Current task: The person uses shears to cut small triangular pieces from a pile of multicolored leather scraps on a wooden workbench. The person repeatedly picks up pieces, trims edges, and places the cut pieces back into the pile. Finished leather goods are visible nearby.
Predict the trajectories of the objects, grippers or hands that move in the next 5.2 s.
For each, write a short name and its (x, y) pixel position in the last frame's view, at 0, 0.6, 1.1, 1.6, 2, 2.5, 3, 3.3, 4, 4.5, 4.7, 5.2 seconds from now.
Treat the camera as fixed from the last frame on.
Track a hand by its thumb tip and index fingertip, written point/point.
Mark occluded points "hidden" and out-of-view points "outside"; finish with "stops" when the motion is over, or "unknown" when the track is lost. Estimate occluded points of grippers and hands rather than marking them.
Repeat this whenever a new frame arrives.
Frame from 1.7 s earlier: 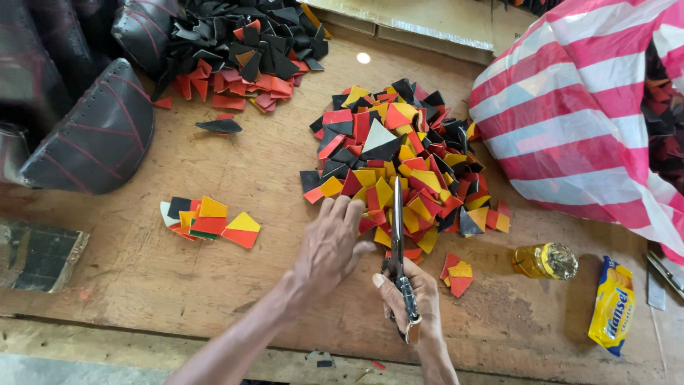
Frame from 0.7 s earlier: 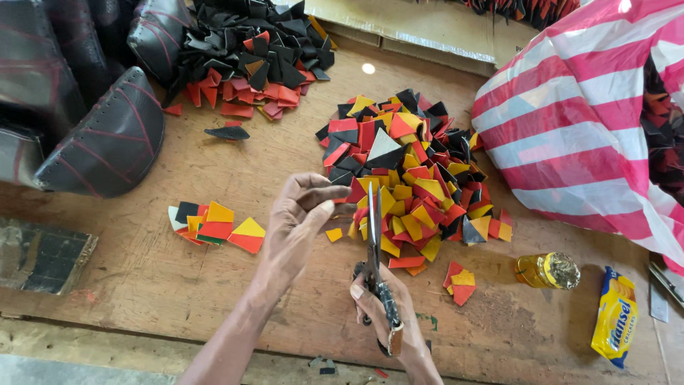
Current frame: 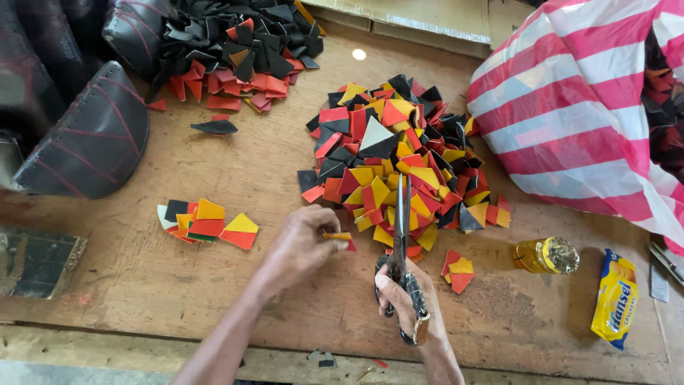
large black-handled shears: (400, 261) (386, 260) (374, 266) (373, 269) (367, 270) (364, 266) stops
yellow and magenta leather piece: (342, 241) (348, 207) (341, 209) (336, 195) (340, 195) (343, 190) (341, 197) (340, 197) (340, 198) (342, 203) (339, 205) (340, 225)
left hand: (339, 244)/(333, 235) (336, 213)/(329, 195) (337, 205)/(337, 181) (338, 224)/(339, 211) (347, 216)/(343, 194) (341, 205)/(337, 184) (345, 217)/(346, 198) (346, 212)/(344, 186) (348, 212)/(346, 184) (351, 218)/(349, 191) (348, 219)/(347, 192) (344, 233)/(346, 213)
right hand: (380, 278)/(381, 278) (369, 278)/(370, 281) (357, 288)/(366, 287) (355, 288)/(358, 290) (348, 291)/(351, 283) (341, 284)/(348, 278) (347, 285)/(350, 279) (344, 287)/(350, 285) (346, 276)/(357, 287) (350, 279)/(358, 288) (348, 276)/(357, 291) (348, 277)/(357, 283)

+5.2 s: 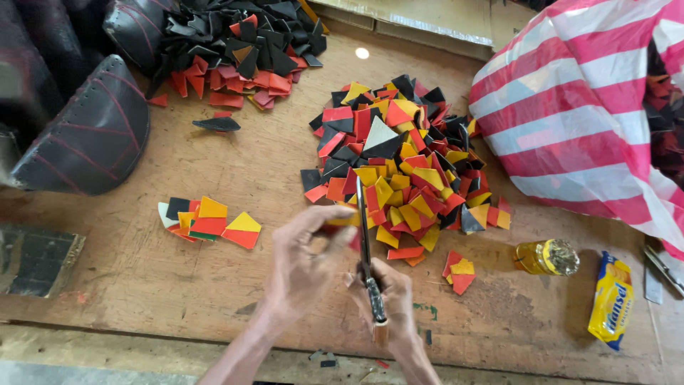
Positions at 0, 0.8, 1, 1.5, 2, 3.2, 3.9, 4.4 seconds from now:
large black-handled shears: (367, 263) (378, 266) (377, 266) (377, 267) (376, 265) (393, 252) stops
yellow and magenta leather piece: (344, 225) (238, 220) stops
brown and yellow leather piece: (331, 223) (331, 223) (331, 223) (327, 224) (303, 209) (313, 201) (315, 203) (315, 207)
left hand: (347, 233)/(349, 213) (245, 228)/(230, 207) (242, 231)/(232, 210) (326, 235)/(315, 219) (296, 218)/(287, 192) (305, 206)/(304, 194) (305, 207)/(302, 202) (304, 204)/(304, 201)
right hand: (348, 277)/(357, 283) (362, 281)/(366, 288) (359, 282)/(365, 290) (359, 281)/(364, 289) (357, 281)/(363, 286) (376, 269)/(381, 276) stops

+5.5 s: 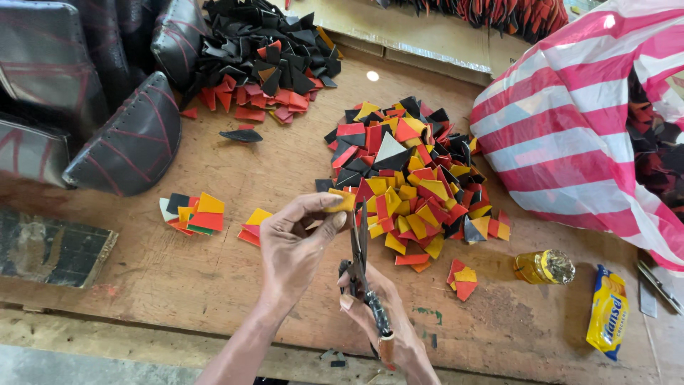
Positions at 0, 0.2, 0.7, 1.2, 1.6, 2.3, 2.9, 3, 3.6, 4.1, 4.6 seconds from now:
large black-handled shears: (359, 277) (361, 273) (363, 271) (363, 272) (362, 273) (364, 271) (385, 269) (405, 275) (404, 293) (407, 291) (409, 286)
brown and yellow leather piece: (338, 202) (340, 198) (344, 197) (349, 199) (348, 199) (357, 207) (355, 230) (341, 250) (336, 266) (284, 243) (284, 243)
black and red leather piece: (324, 186) (324, 186) (324, 186) (324, 186) (324, 186) (324, 186) (324, 186) (324, 186) (324, 186) (324, 186) (325, 201)
left hand: (340, 219)/(338, 199) (345, 215)/(340, 195) (349, 213)/(345, 195) (351, 214)/(350, 194) (352, 215)/(350, 196) (357, 223)/(358, 206) (346, 243)/(347, 224) (334, 270)/(339, 244) (335, 293)/(332, 238) (291, 262)/(278, 217) (311, 209)/(306, 196)
right hand: (340, 299)/(344, 287) (342, 292)/(347, 285) (346, 287)/(350, 289) (347, 286)/(353, 289) (349, 288)/(353, 290) (347, 284)/(353, 291) (365, 288)/(372, 286) (381, 289)/(390, 293) (387, 311)/(395, 316) (391, 307)/(396, 309) (392, 300)/(395, 302)

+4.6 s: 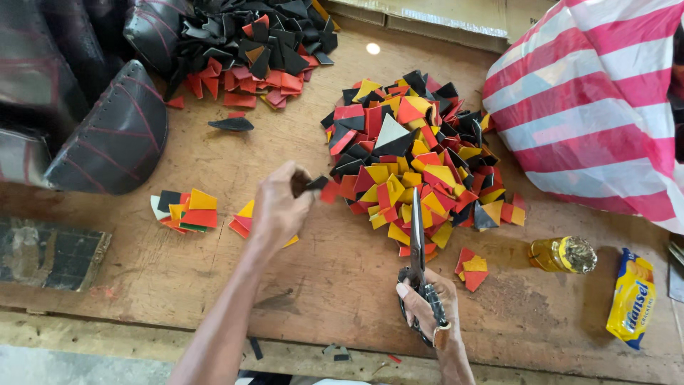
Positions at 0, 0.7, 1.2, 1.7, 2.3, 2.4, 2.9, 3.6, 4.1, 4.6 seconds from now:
large black-handled shears: (417, 272) (394, 197) (404, 206) (425, 211) (416, 230) (418, 230) (418, 224) (383, 265) (375, 266) (375, 262)
black and red leather piece: (323, 188) (343, 226) (347, 229) (366, 250) (350, 230) (352, 232) (357, 243) (342, 194) stops
left hand: (312, 196)/(306, 182) (341, 232)/(334, 219) (344, 245)/(347, 217) (355, 258)/(353, 233) (350, 245)/(345, 200) (353, 247)/(348, 201) (355, 239)/(343, 197) (346, 208)/(345, 184) (357, 208)/(353, 176) (356, 207)/(354, 176)
right hand: (399, 286)/(402, 288) (368, 216)/(369, 201) (374, 225)/(377, 223) (386, 239)/(390, 231) (381, 254)/(382, 247) (382, 253)/(384, 246) (380, 251)/(386, 244) (363, 291)/(374, 289) (353, 290)/(367, 286) (357, 280)/(368, 285)

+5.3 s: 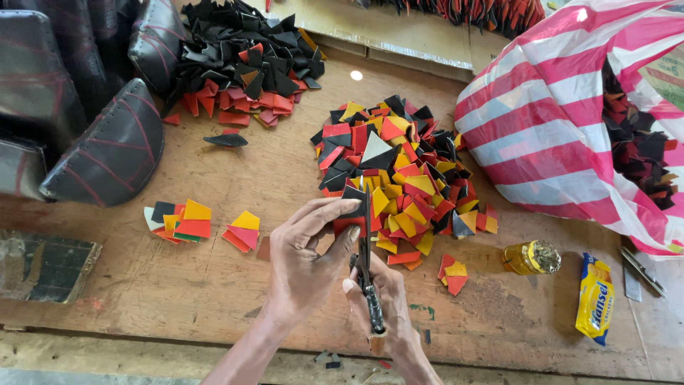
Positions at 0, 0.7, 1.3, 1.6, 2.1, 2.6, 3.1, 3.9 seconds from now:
large black-handled shears: (366, 267) (362, 272) (394, 271) (392, 272) (392, 271) (391, 270) (387, 266) (370, 270)
black and red leather piece: (352, 212) (351, 229) (268, 223) (253, 225) (226, 229) stops
left hand: (354, 231)/(354, 204) (353, 248)/(354, 223) (283, 218)/(274, 197) (252, 220)/(258, 206) (357, 219)/(361, 184) (352, 222)/(355, 201) (350, 210)/(338, 198) (362, 216)/(349, 175)
right hand: (349, 282)/(356, 283) (348, 282)/(354, 292) (377, 286)/(378, 294) (375, 287)/(377, 296) (374, 286)/(377, 293) (372, 284)/(375, 292) (366, 281)/(371, 287) (350, 284)/(358, 290)

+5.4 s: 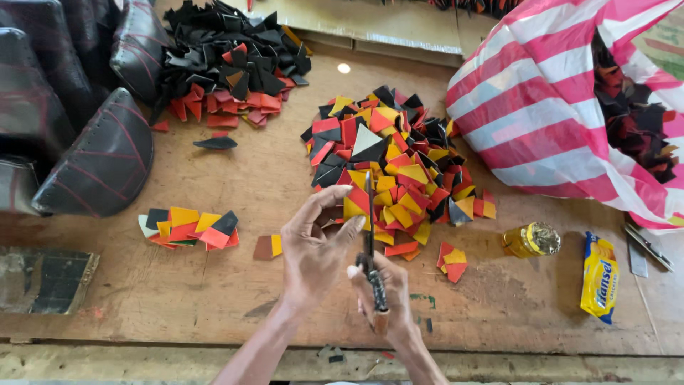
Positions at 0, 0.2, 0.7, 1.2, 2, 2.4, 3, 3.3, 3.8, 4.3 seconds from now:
large black-handled shears: (370, 257) (389, 263) (395, 266) (394, 265) (364, 266) (365, 264) (362, 262) (367, 255) (390, 257) (400, 265)
red and yellow leather piece: (357, 206) (329, 215) (251, 232) stops
orange-red and yellow leather piece: (362, 217) (362, 217) (362, 217) (359, 219) (346, 194) (348, 190) (343, 192) (352, 199) (333, 214) (252, 235)
left hand: (360, 219)/(349, 187) (329, 231)/(323, 203) (306, 242)/(301, 218) (354, 226)/(351, 220) (348, 203)/(328, 176) (351, 198)/(339, 167) (346, 200)/(338, 173) (354, 210)/(349, 183) (332, 222)/(329, 196) (331, 214)/(323, 198)
right hand: (353, 271)/(357, 279) (370, 275)/(373, 281) (378, 281)/(379, 287) (377, 279)/(378, 286) (349, 283)/(360, 279) (345, 280)/(356, 280) (346, 272)/(353, 280) (349, 268)/(358, 272) (377, 265)/(375, 267) (385, 279)/(384, 283)

